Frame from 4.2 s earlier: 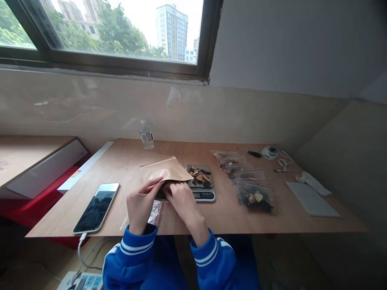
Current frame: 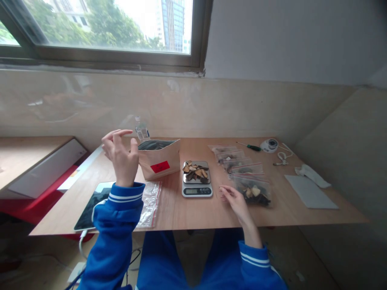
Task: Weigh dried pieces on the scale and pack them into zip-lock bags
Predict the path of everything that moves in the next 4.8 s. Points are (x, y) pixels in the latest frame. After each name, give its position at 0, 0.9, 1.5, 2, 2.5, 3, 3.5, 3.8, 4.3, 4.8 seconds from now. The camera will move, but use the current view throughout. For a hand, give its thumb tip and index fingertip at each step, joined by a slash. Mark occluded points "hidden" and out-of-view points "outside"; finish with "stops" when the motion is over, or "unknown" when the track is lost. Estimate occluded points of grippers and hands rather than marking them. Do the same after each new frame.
brown paper pouch with red label: (159, 159) (160, 168) (163, 169) (163, 169) (166, 169) (165, 171) (161, 169) (159, 161) (156, 158) (156, 158)
clear zip-lock bag: (148, 205) (148, 205) (148, 205) (148, 205) (148, 205) (148, 205) (148, 205) (148, 205) (148, 205) (138, 208)
left hand: (133, 139)/(134, 134) (143, 176)/(142, 173) (145, 176)/(144, 172) (146, 176)/(144, 173) (152, 178)/(150, 175) (156, 187)/(155, 180) (153, 183)/(152, 179) (141, 151)/(141, 151) (150, 191)/(150, 188) (155, 200)/(156, 203)
right hand: (221, 188)/(219, 187) (217, 189)/(218, 183) (211, 169)/(206, 172) (219, 173)/(211, 172) (159, 194)/(150, 187) unknown

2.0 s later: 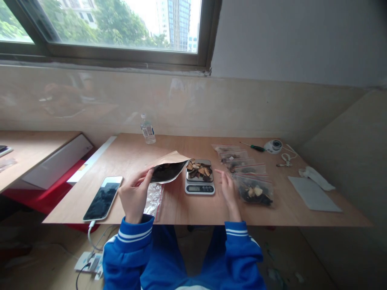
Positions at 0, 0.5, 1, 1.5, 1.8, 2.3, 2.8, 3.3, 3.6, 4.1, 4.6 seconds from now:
brown paper pouch with red label: (169, 166) (171, 165) (169, 168) (166, 166) (164, 158) (161, 155) stops
clear zip-lock bag: (153, 201) (153, 201) (153, 201) (153, 201) (153, 201) (153, 201) (147, 199) (162, 194) (178, 186) (192, 183) (205, 183)
left hand: (152, 172)/(150, 169) (158, 174)/(156, 171) (161, 182)/(161, 176) (159, 179)/(157, 175) (148, 148)/(147, 148) (155, 187)/(154, 184) (160, 196)/(160, 199) (165, 195)/(163, 195) (178, 191)/(176, 192) (186, 194)/(184, 189) (184, 187)/(183, 190)
right hand: (223, 172)/(215, 171) (165, 189)/(156, 182) unknown

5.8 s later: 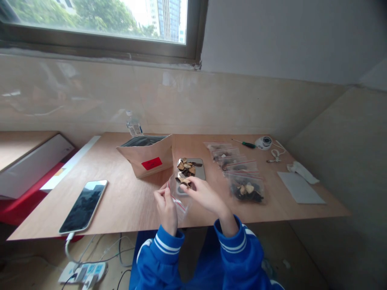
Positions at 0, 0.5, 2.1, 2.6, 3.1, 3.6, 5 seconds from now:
clear zip-lock bag: (177, 199) (171, 196) (173, 195) (171, 193) (171, 193) (166, 194) (171, 190)
bunch of dried pieces: (186, 179) (169, 193) (172, 192) (170, 191) (169, 191) (165, 194) (168, 183)
left hand: (166, 188)/(167, 192) (158, 188)/(158, 192) (161, 185)/(160, 190) (159, 186)/(159, 189) (158, 185)/(157, 190) (152, 190)/(151, 194) (159, 188)/(160, 191)
right hand: (182, 186)/(181, 186) (186, 169)/(191, 165) (196, 165)/(196, 162) (183, 175)/(178, 168) (196, 175)/(193, 171) (180, 166)/(181, 158) (157, 162)/(161, 168)

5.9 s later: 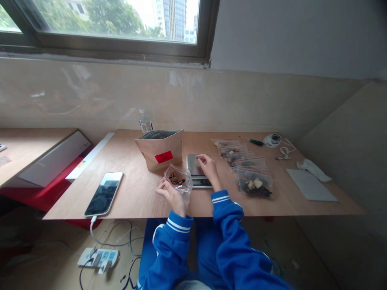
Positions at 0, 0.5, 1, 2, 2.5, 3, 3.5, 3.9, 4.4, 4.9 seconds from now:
clear zip-lock bag: (177, 180) (177, 180) (179, 183) (189, 196) (193, 195) (198, 194) (198, 196) (197, 197) (200, 198) (196, 197)
bunch of dried pieces: (175, 177) (176, 178) (179, 183) (189, 202) (192, 200) (198, 200) (196, 202) (193, 202) (197, 198) (193, 199)
right hand: (200, 159)/(197, 157) (185, 186)/(182, 181) (193, 188)/(191, 191) (210, 183)/(210, 182) (210, 184)/(204, 183) (219, 184)/(210, 183) (215, 189)/(212, 188) (220, 193)/(218, 191) (225, 189)/(222, 191) (218, 190)/(217, 189)

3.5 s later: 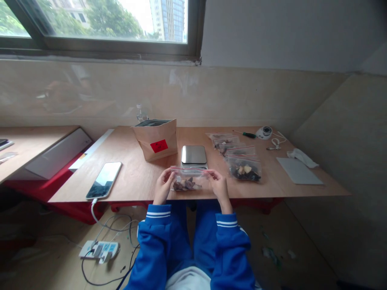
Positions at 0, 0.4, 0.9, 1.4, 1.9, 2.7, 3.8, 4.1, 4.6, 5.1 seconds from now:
left hand: (174, 172)/(175, 168) (172, 172)/(172, 171) (174, 175)/(174, 174) (171, 175)/(170, 173) (175, 172)/(175, 172) (177, 173)/(177, 173) (184, 171)/(183, 171) (187, 171)/(188, 171) (188, 172)/(190, 172) (182, 172)/(183, 170)
right hand: (205, 173)/(203, 173) (209, 175)/(208, 175) (213, 172)/(212, 175) (208, 173)/(207, 174) (209, 170)/(208, 171) (206, 172)/(206, 172) (199, 171)/(200, 162) (191, 171)/(191, 174) (196, 169)/(192, 174) (190, 169)/(185, 173)

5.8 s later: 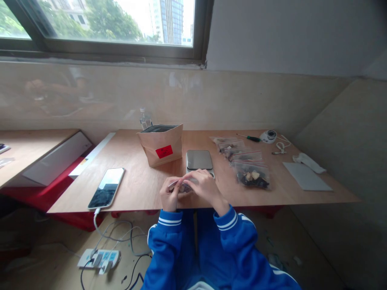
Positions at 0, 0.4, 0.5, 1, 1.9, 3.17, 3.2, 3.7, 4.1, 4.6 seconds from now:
clear zip-lock bag: (184, 187) (186, 187) (185, 187) (186, 183) (195, 186) (198, 190) (198, 191) (207, 192) (248, 185) (249, 181)
bunch of dried pieces: (185, 188) (187, 188) (186, 188) (186, 186) (195, 190) (197, 194) (198, 195) (206, 196) (246, 189) (245, 186)
left hand: (180, 181)/(181, 180) (181, 181)/(181, 180) (180, 181)/(180, 180) (177, 179)/(178, 178) (184, 179)/(186, 179) (188, 181)/(193, 183) (186, 180)/(194, 184) (188, 176)/(198, 184) (179, 177)/(189, 181) (161, 179)/(163, 187)
right hand: (187, 179)/(186, 180) (190, 177)/(185, 181) (189, 178)/(185, 180) (193, 177)/(189, 178) (204, 177)/(201, 179) (205, 177)/(201, 180) (207, 177)/(202, 180) (231, 175)/(221, 181) (270, 177)/(275, 174) (246, 177)/(246, 168)

